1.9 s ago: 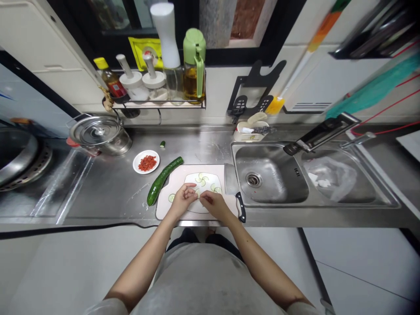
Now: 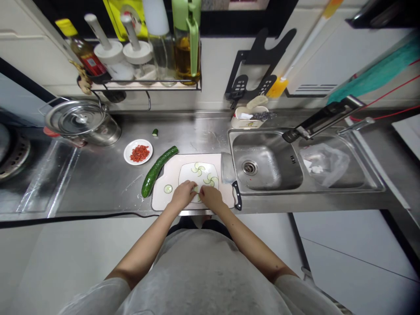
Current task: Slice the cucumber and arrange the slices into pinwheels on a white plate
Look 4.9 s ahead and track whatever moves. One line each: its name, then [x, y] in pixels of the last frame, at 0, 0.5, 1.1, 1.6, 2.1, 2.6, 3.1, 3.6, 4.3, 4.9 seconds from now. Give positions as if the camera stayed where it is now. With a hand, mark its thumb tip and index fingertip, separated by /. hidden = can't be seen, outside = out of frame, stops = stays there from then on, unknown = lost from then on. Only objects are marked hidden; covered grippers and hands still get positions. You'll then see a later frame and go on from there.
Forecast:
thin cucumber slice: [168, 188] [168, 188] [168, 188] [168, 188] [168, 188] [168, 188] [168, 189] [167, 189] [185, 188] [189, 188]
left hand: [194, 191]/[197, 186] [194, 192]/[196, 186] [195, 191]/[196, 186] [181, 185]/[181, 181] [168, 190]/[166, 187] [166, 190]/[165, 187] [166, 190]/[165, 188] [162, 190]/[163, 189] [183, 188]/[182, 185] [188, 187]/[187, 179]
right hand: [201, 192]/[201, 193] [200, 192]/[201, 193] [200, 195]/[200, 195] [207, 190]/[204, 187] [211, 190]/[209, 188] [204, 195]/[200, 191] [203, 195]/[200, 191] [200, 193]/[196, 190] [189, 186]/[187, 187] [193, 186]/[192, 188]

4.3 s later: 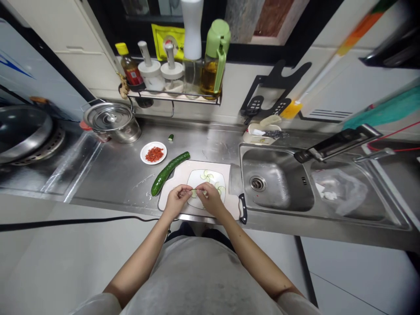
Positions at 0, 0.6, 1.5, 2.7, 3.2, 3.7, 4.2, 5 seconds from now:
thin cucumber slice: [194, 192] [198, 192] [203, 194] [204, 194] [204, 194] [205, 196] stops
left hand: [193, 191]/[191, 189] [198, 191]/[196, 183] [201, 197]/[200, 196] stops
right hand: [198, 190]/[195, 191] [202, 191]/[200, 193] [206, 196]/[205, 197] [208, 196]/[208, 198] [208, 196]/[209, 197] [213, 193]/[213, 195] [215, 196]/[216, 198] [221, 195]/[220, 198]

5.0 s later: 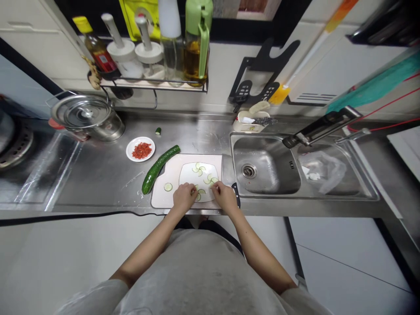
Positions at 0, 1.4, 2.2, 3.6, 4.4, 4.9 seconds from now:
thin cucumber slice: [168, 186] [167, 186] [194, 202] [190, 186] [185, 174] [185, 175]
left hand: [196, 190]/[195, 192] [166, 190]/[166, 185] [195, 203]/[193, 202] [189, 187]/[188, 177] [182, 177]/[184, 170] [182, 177]/[185, 170]
right hand: [214, 186]/[213, 189] [205, 195]/[204, 195] [197, 201]/[196, 202] [195, 189]/[194, 190] [189, 177]/[189, 180] [188, 177]/[189, 179]

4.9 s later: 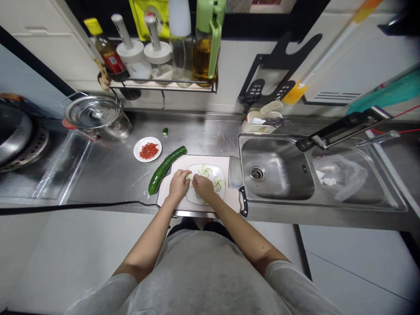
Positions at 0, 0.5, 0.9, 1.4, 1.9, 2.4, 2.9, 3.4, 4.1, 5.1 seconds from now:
left hand: [188, 179]/[191, 172] [188, 178]/[189, 171] [189, 179]/[190, 173] [189, 178]/[190, 173] [189, 178]/[190, 174] [191, 183]/[191, 179] [190, 192]/[191, 188] [200, 197]/[199, 192] [198, 198]/[197, 191] [173, 192]/[170, 186]
right hand: [194, 180]/[195, 181] [195, 180]/[195, 182] [194, 182]/[194, 183] [193, 185]/[193, 182] [194, 185]/[193, 181] [207, 192]/[208, 191] [205, 193]/[206, 193] [205, 194]/[207, 194] [214, 189]/[213, 189] [220, 188]/[219, 190]

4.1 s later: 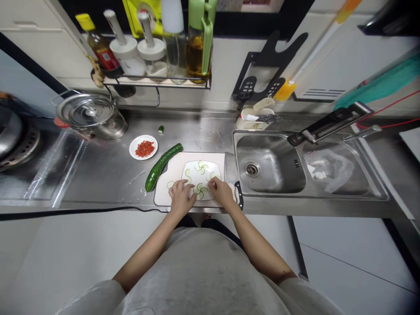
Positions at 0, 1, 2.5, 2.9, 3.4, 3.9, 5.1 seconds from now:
thin cucumber slice: [170, 185] [170, 185] [190, 192] [190, 187] [189, 179] [188, 177] [188, 176]
left hand: [195, 193]/[194, 186] [170, 189]/[167, 183] [189, 189]/[189, 184] [192, 190]/[190, 180] [189, 182]/[187, 180] [185, 178]/[186, 176] [187, 176]/[186, 174]
right hand: [211, 184]/[210, 184] [216, 183]/[215, 185] [193, 191]/[192, 192] [195, 191]/[195, 193] [193, 182]/[193, 183] [191, 174]/[191, 176] [191, 174]/[192, 174]

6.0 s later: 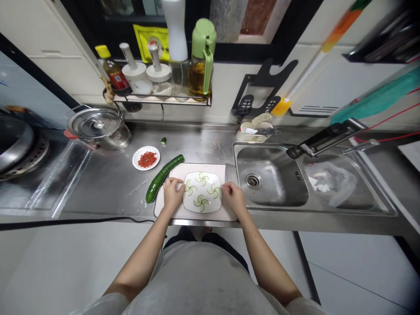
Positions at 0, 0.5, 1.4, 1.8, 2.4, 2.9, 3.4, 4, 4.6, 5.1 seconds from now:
pinch of chopped red chili: hidden hidden hidden hidden [147, 156] [174, 157] [198, 171] [207, 175] [204, 176] [203, 176]
left hand: [183, 185]/[182, 183] [163, 192]/[163, 192] [145, 177]/[145, 177] [142, 161]/[143, 159] [150, 155]/[151, 157] [175, 156]/[177, 157] [199, 170]/[200, 172] [186, 175]/[186, 172] [188, 178]/[188, 177] [186, 179]/[187, 177]
right hand: [224, 187]/[223, 189] [253, 194]/[251, 193] [245, 191]/[244, 190] [245, 189]/[245, 189] [247, 190]/[247, 190] [219, 175]/[218, 172] [202, 171]/[200, 172] [208, 175]/[207, 176] [204, 176]/[204, 178] [204, 177]/[204, 178]

